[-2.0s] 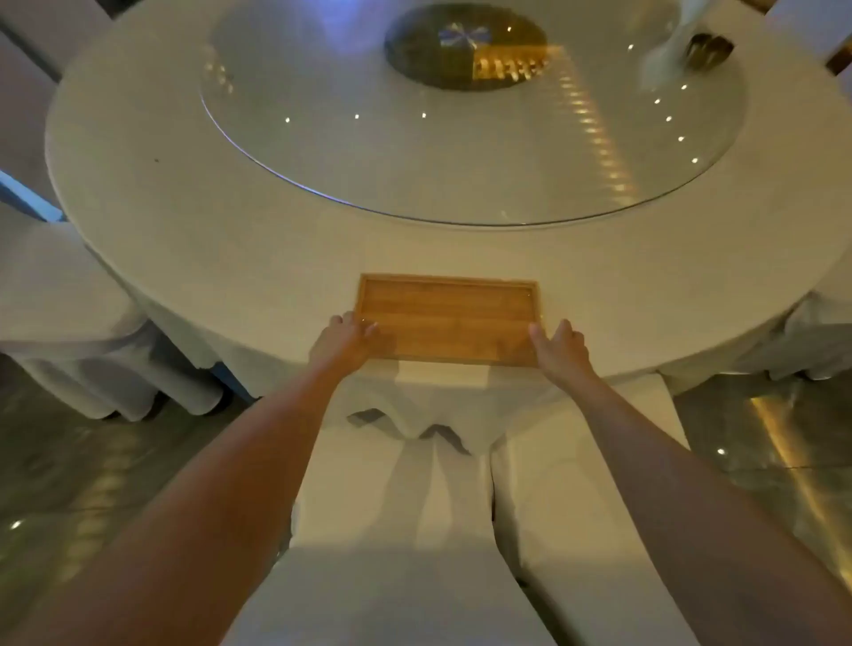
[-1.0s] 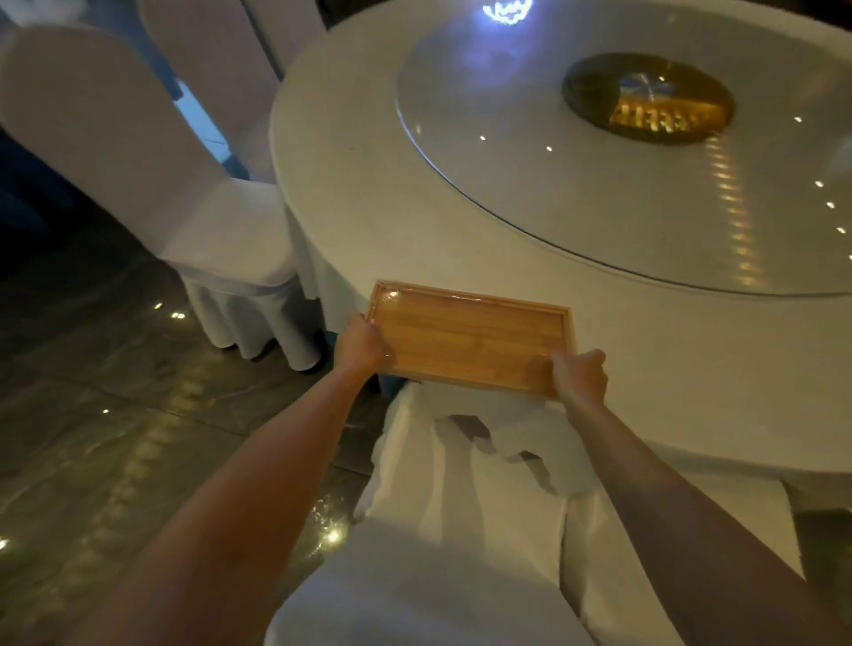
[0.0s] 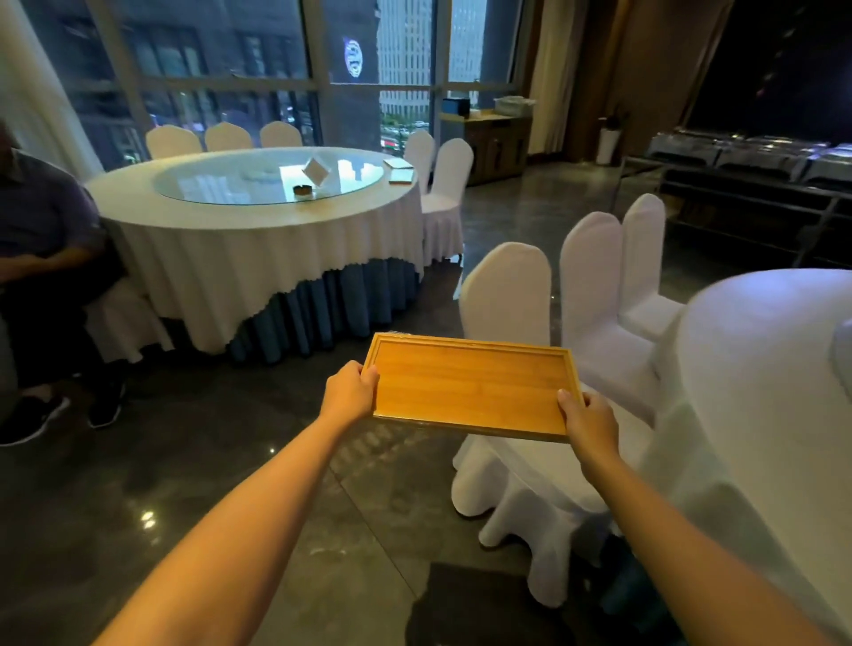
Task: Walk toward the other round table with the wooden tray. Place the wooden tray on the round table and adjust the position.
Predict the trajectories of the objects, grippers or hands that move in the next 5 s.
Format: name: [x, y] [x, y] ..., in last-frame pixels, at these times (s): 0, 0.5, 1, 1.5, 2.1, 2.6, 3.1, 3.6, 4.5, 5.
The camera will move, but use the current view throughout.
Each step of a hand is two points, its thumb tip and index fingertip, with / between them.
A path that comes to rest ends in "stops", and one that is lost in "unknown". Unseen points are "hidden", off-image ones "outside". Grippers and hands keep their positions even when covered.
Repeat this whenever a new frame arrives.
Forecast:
wooden tray: [471, 385] [425, 246] [405, 195] [422, 184] [429, 171] [417, 161] [409, 169] [406, 173] stops
left hand: [372, 364]/[368, 380] [362, 238]/[361, 251] [361, 187]/[360, 197] [389, 178]/[387, 188] [403, 168]/[402, 178] [395, 162]/[396, 172] [397, 174]/[396, 183] stops
right hand: [563, 387]/[565, 395] [482, 235]/[484, 246] [443, 190]/[449, 199] [450, 178]/[454, 184] [452, 164]/[455, 169] [434, 151]/[435, 155] [416, 161]/[415, 166] [409, 166]/[411, 166] [407, 165]/[406, 171] [406, 165]/[404, 170]

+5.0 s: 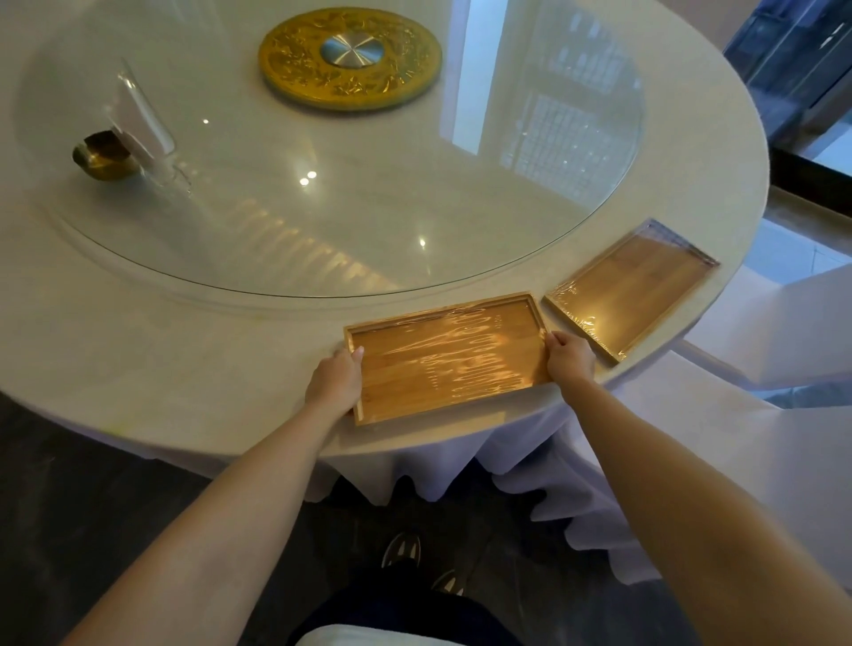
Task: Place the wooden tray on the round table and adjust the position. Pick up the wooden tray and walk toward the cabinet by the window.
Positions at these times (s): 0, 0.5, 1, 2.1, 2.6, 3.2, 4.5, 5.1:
wooden tray: [632, 289] [632, 289] [625, 292] [615, 288] [522, 304] [446, 350] [445, 350] [479, 334]
left hand: [357, 343]/[350, 361] [362, 315]/[342, 338] [576, 285]/[548, 304] [585, 281]/[553, 292] [449, 291]/[424, 307] [353, 342]/[336, 356] [363, 347]/[363, 370] [391, 315]/[387, 329]
right hand: [556, 331]/[543, 336] [559, 316]/[567, 318] [705, 248]/[705, 246] [703, 259]/[711, 267] [627, 286]/[634, 298] [542, 333]/[555, 339] [539, 332]/[533, 347] [581, 333]/[568, 347]

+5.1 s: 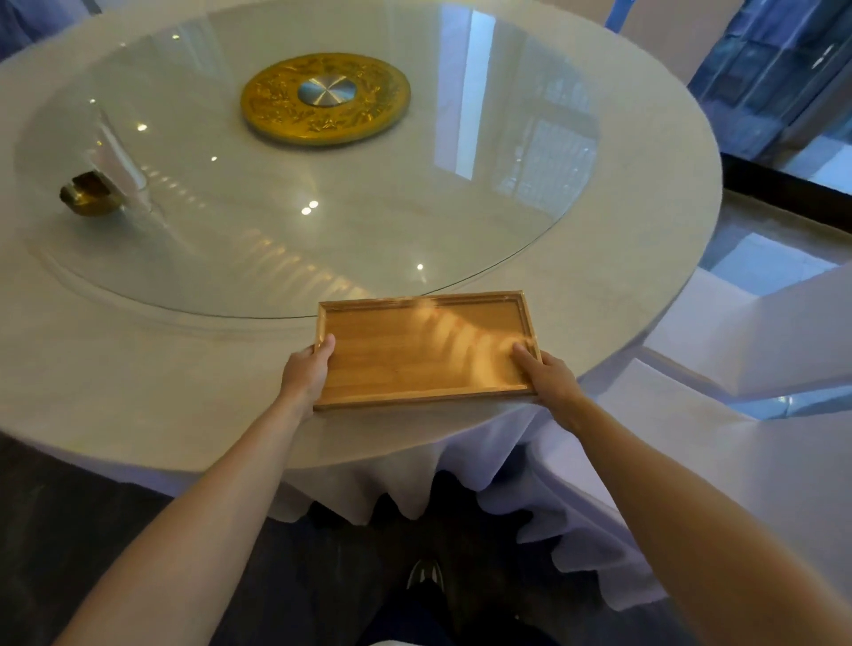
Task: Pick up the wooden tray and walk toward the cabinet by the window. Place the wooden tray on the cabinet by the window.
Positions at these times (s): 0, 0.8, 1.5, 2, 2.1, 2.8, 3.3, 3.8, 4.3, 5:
wooden tray: [425, 348] outside hidden hidden hidden hidden hidden outside outside outside
left hand: [330, 331]/[333, 345] outside unknown
right hand: [513, 343]/[504, 357] outside unknown

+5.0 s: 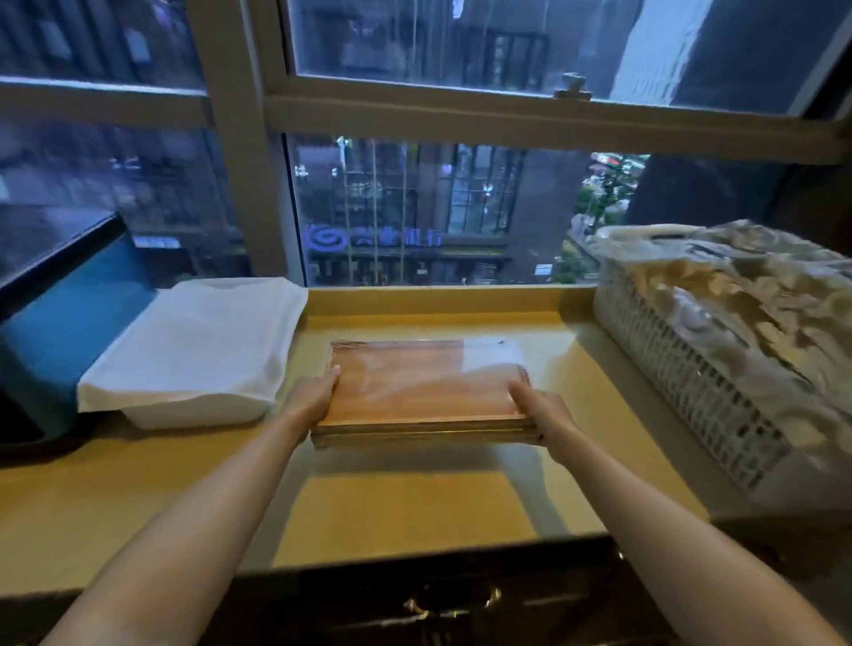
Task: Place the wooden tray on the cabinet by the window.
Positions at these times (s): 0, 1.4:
wooden tray: [426, 433] [431, 352]
wooden tray: [426, 442] [432, 357]
wooden tray: [425, 384] [429, 320]
left hand: [340, 365]/[341, 392] [370, 307]/[370, 326]
right hand: [508, 382]/[504, 402] [483, 311]/[488, 325]

